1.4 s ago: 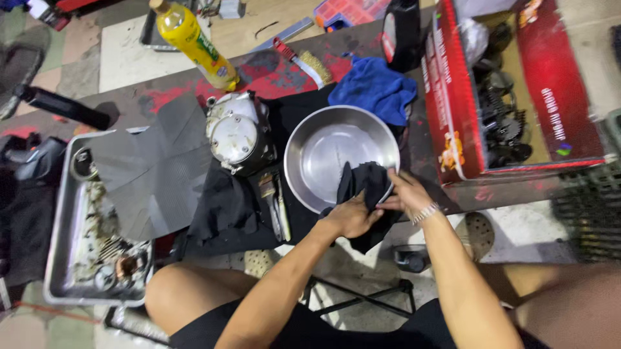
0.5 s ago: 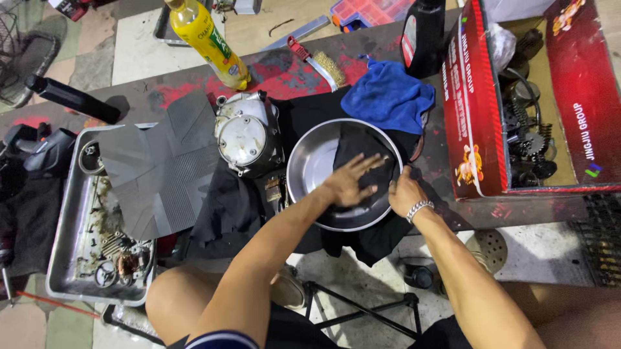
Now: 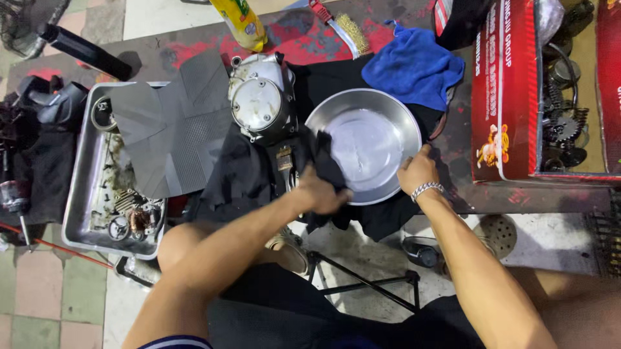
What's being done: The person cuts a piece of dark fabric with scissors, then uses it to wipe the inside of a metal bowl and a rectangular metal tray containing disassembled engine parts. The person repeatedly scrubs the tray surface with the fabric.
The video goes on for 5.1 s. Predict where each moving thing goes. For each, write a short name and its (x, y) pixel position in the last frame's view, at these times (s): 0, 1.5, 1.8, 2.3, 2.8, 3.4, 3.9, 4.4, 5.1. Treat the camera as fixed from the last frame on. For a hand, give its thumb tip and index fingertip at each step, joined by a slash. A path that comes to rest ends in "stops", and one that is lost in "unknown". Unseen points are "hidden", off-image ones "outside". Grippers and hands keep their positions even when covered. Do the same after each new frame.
round metal bowl: (363, 146) (365, 160) (365, 163) (366, 159) (373, 121) (379, 134) (380, 141) (370, 135) (324, 167)
black fabric rag: (320, 160) (390, 157) (336, 140) (345, 185) (330, 123) (412, 98) (434, 116) (390, 145) (403, 140)
left hand: (347, 197)/(325, 198) (313, 143)/(309, 130) (314, 146)/(313, 128) (316, 137)/(315, 128) (317, 132)/(317, 129) (328, 140)/(319, 123) (329, 147)/(321, 121) (358, 164)/(360, 157) (258, 163)/(278, 158)
right hand: (411, 158)/(427, 149) (419, 183)/(403, 161) (369, 122)/(344, 120) (334, 185)/(334, 173) (342, 109)/(353, 107) (379, 125)/(384, 103) (425, 150)/(429, 133) (391, 134)/(414, 104) (405, 115)/(386, 108)

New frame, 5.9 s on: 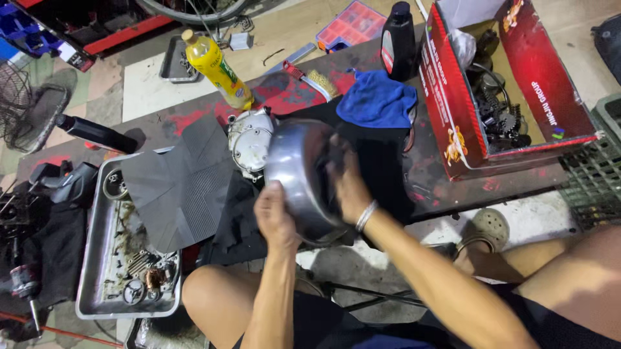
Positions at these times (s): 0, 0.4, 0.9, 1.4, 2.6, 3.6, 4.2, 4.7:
round metal bowl: (306, 180) (319, 173) (315, 173) (246, 218) outside stops
black fabric rag: (333, 170) (322, 192) (374, 197) (315, 162) (175, 332) (296, 207) (404, 159) (382, 152)
small oily rectangular metal tray: (163, 332) (163, 332) (163, 332) (163, 332) (163, 332) outside (336, 190) (335, 184)
left hand: (274, 180)/(287, 185) (283, 177)/(292, 178) (268, 176)/(282, 165) (202, 222)/(223, 217) (227, 321)/(240, 319) outside (297, 214)/(294, 212) (287, 204)/(272, 199)
right hand: (336, 147)/(338, 125) (318, 177)/(318, 146) (381, 180)/(377, 168) (299, 141)/(311, 138) (160, 312)/(161, 322) (276, 223)/(272, 181) (405, 162)/(417, 156) (360, 171)/(374, 152)

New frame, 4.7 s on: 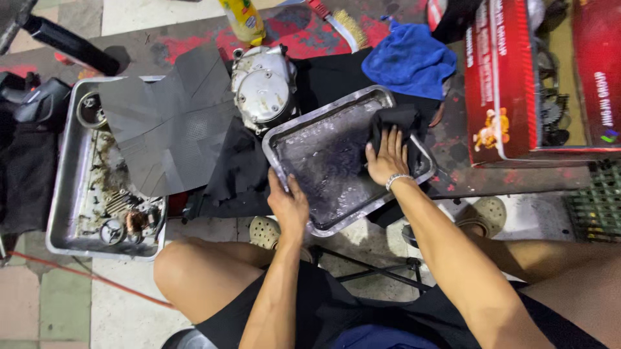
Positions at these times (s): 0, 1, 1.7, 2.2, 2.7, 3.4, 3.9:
black fabric rag: (396, 131) (333, 168) (364, 141) (368, 108) (290, 158) (346, 199) (353, 192)
left hand: (288, 174)/(271, 165) (277, 182)/(273, 171) (277, 179)/(272, 169) (283, 179)/(275, 169) (279, 178)/(271, 167) stops
right hand: (369, 148)/(387, 129) (354, 145)/(346, 150) (364, 167)/(359, 143) (348, 118)/(367, 100) (304, 189)/(286, 172) (344, 177)/(335, 179) (369, 179)/(355, 167)

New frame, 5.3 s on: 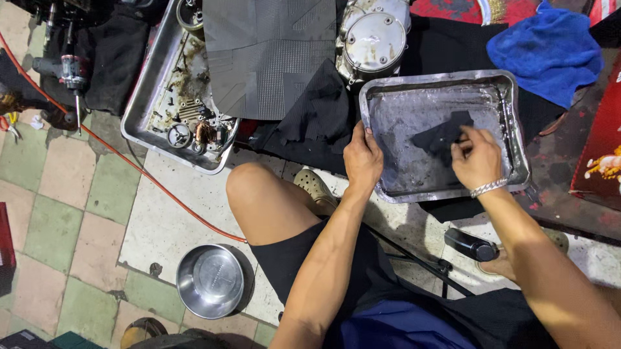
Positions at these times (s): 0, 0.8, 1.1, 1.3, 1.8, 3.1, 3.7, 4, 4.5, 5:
black fabric rag: (444, 138) (393, 116) (487, 99) (481, 106) (498, 170) (432, 157) (488, 128) (486, 163) (465, 167) (410, 150)
small oily rectangular metal tray: (443, 136) (450, 137) (450, 136) (450, 131) (453, 131) (454, 137) (464, 136) (464, 133) (467, 136) (473, 132)
left hand: (366, 130)/(364, 120) (380, 133)/(370, 121) (389, 132)/(377, 118) (390, 130)/(380, 116) (395, 127)/(386, 111) (387, 127)/(380, 116) (400, 129)/(392, 114) (401, 131)/(390, 117) (401, 134)/(393, 121) (392, 132)/(392, 120)
right hand: (447, 147)/(453, 128) (413, 126)/(406, 103) (491, 109)/(500, 85) (492, 118)/(500, 105) (490, 179)/(500, 178) (428, 179)/(436, 156) (485, 139)/(502, 131) (480, 168)/(506, 169) (461, 182)/(481, 181) (402, 173)/(407, 157)

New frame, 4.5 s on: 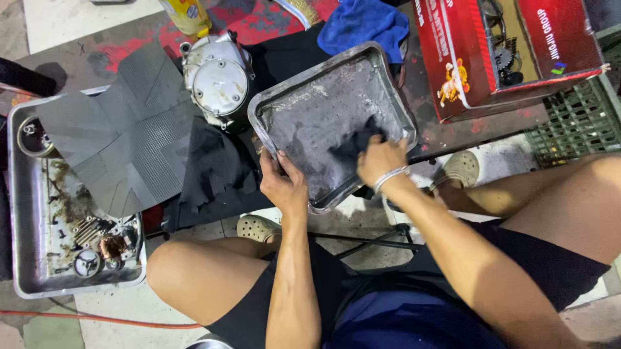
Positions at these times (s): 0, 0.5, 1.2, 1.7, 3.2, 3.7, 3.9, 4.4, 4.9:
black fabric rag: (359, 145) (302, 158) (322, 192) (282, 127) (372, 90) (366, 84) (362, 92) (375, 73) (411, 108)
small oily rectangular metal tray: (333, 126) (336, 120) (338, 123) (351, 129) (347, 133) (349, 124) (344, 131) stops
left hand: (281, 152)/(269, 145) (273, 154)/(269, 144) (273, 155)/(270, 146) (286, 154)/(282, 146) (383, 116)/(384, 88) (373, 102)/(378, 86) (375, 100)/(377, 81) (369, 99)/(388, 76) (405, 125)/(415, 108)
right hand: (363, 159)/(377, 149) (307, 181)/(304, 165) (332, 205)/(331, 198) (295, 119)/(288, 102) (421, 157)/(418, 137) (418, 153)/(418, 136) (418, 153)/(417, 136) (413, 156)/(412, 138) (411, 157)/(413, 152)

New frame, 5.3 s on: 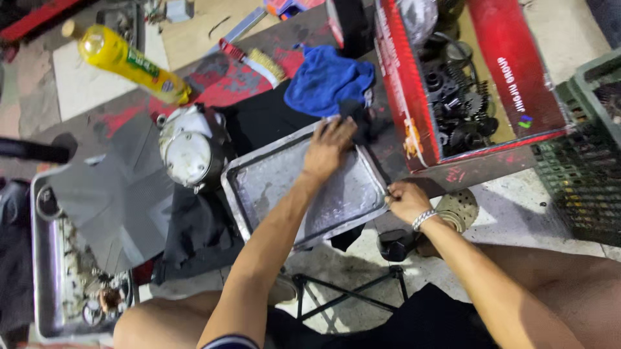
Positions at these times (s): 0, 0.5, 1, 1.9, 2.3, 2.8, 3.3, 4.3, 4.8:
black fabric rag: (357, 120) (258, 171) (267, 223) (346, 160) (361, 204) (367, 214) (281, 134) (253, 131) (253, 131)
black fabric piece: (199, 228) (199, 228) (199, 228) (199, 228) (199, 228) (199, 228) (199, 228) (301, 201) (316, 180)
left hand: (346, 149)/(353, 129) (246, 191)/(245, 174) (294, 225)/(291, 227) (356, 180)/(359, 167) (342, 200)/(352, 194) (352, 200)/(352, 201) (253, 121)/(258, 130) (258, 211)/(260, 201) (231, 215)/(226, 215)
right hand: (388, 202)/(392, 195) (391, 197)/(395, 195) (387, 195)/(390, 190) (387, 194)/(386, 186) (396, 182)/(391, 175) (378, 191)/(348, 212) (344, 218)/(326, 216) (305, 212)/(304, 183) (285, 202)/(290, 171)

